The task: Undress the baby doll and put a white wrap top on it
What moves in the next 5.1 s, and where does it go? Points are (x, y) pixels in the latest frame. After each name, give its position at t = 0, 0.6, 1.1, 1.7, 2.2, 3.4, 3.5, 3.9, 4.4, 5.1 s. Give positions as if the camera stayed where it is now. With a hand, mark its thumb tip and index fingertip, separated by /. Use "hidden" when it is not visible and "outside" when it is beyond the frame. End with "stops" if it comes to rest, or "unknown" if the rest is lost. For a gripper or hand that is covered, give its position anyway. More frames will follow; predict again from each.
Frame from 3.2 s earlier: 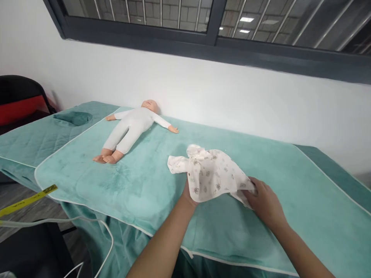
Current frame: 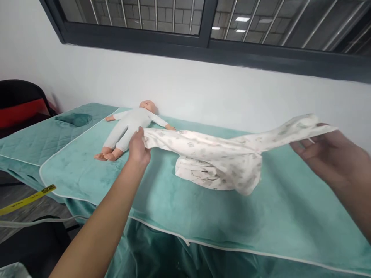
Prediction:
white printed wrap top: (232, 154) (177, 88) (216, 184) (217, 195) (209, 155) (202, 159) (204, 165) (192, 175) (192, 172) (192, 156)
white printed baby pants: (200, 174) (208, 172) (266, 181) (282, 185) stops
left hand: (143, 126)/(146, 126) (204, 96)/(202, 111) (252, 209)/(247, 215) (200, 178)/(205, 176) (174, 113)/(180, 106) (151, 133)/(156, 127) (151, 133)/(154, 128) (169, 154)/(172, 146) (182, 156)/(183, 151) (185, 144)/(183, 138)

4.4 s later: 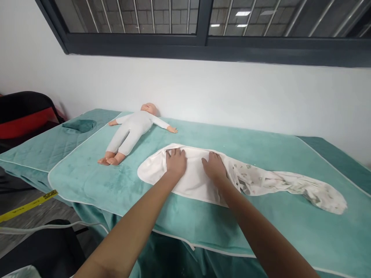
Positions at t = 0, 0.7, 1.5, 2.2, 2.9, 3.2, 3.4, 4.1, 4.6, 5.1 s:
white printed wrap top: (195, 174) (195, 157) (196, 158) (195, 160) (192, 160) (192, 157) (192, 158) (193, 158) (195, 157) (198, 157)
left hand: (185, 158)/(185, 153) (187, 145)/(185, 139) (188, 147)/(186, 140) (193, 149)/(192, 144) (191, 148)/(187, 142) (190, 144)/(188, 136) (189, 143)/(187, 137) (189, 151)/(187, 143) (188, 154)/(186, 148) (188, 155)/(187, 148)
right hand: (205, 159)/(208, 153) (203, 148)/(208, 139) (203, 148)/(207, 142) (202, 150)/(199, 146) (193, 148)/(200, 140) (193, 145)/(200, 137) (193, 145)/(200, 138) (191, 150)/(200, 143) (196, 173)/(199, 160) (220, 177)/(213, 175)

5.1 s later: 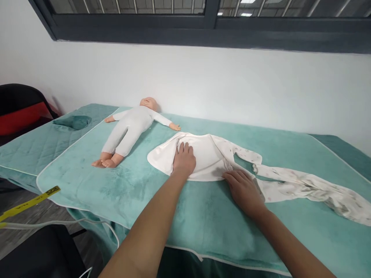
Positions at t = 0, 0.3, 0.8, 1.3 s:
right hand: (230, 182)/(222, 179) (230, 185)/(224, 183) (199, 156)/(198, 149) (193, 145)/(194, 140)

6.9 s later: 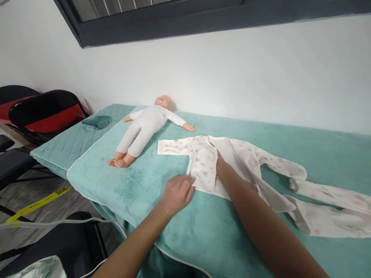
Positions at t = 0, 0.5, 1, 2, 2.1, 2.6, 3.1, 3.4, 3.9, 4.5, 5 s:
white printed wrap top: (229, 166) (227, 166) (225, 168) (215, 165) (215, 164) (216, 164) (217, 166) (214, 165) (215, 165) (221, 172) (223, 171)
left hand: (191, 185)/(194, 183) (191, 185)/(193, 183) (189, 184)/(192, 179) (187, 184)/(183, 192) (186, 183)/(182, 193) (178, 176)/(178, 174) (164, 172)/(163, 165) (175, 181)/(181, 179) (186, 188)/(191, 185) (191, 190)/(190, 194) (191, 188)/(189, 192)

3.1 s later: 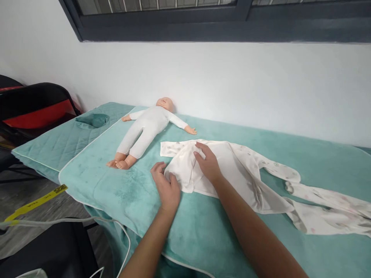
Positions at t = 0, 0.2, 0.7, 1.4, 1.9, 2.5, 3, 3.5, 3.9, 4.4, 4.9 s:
left hand: (170, 174)/(169, 167) (182, 183)/(189, 181) (192, 190)/(197, 188) (197, 192)/(196, 196) (197, 190)/(195, 195) (195, 189)/(197, 190) stops
right hand: (196, 153)/(195, 147) (202, 173)/(204, 174) (233, 199)/(231, 201) (294, 178)/(296, 176) (298, 163)/(300, 165) (289, 164)/(291, 161) (299, 166)/(300, 161) (269, 168)/(264, 159) (279, 167)/(273, 165) (247, 161)/(249, 159) (265, 154)/(265, 154)

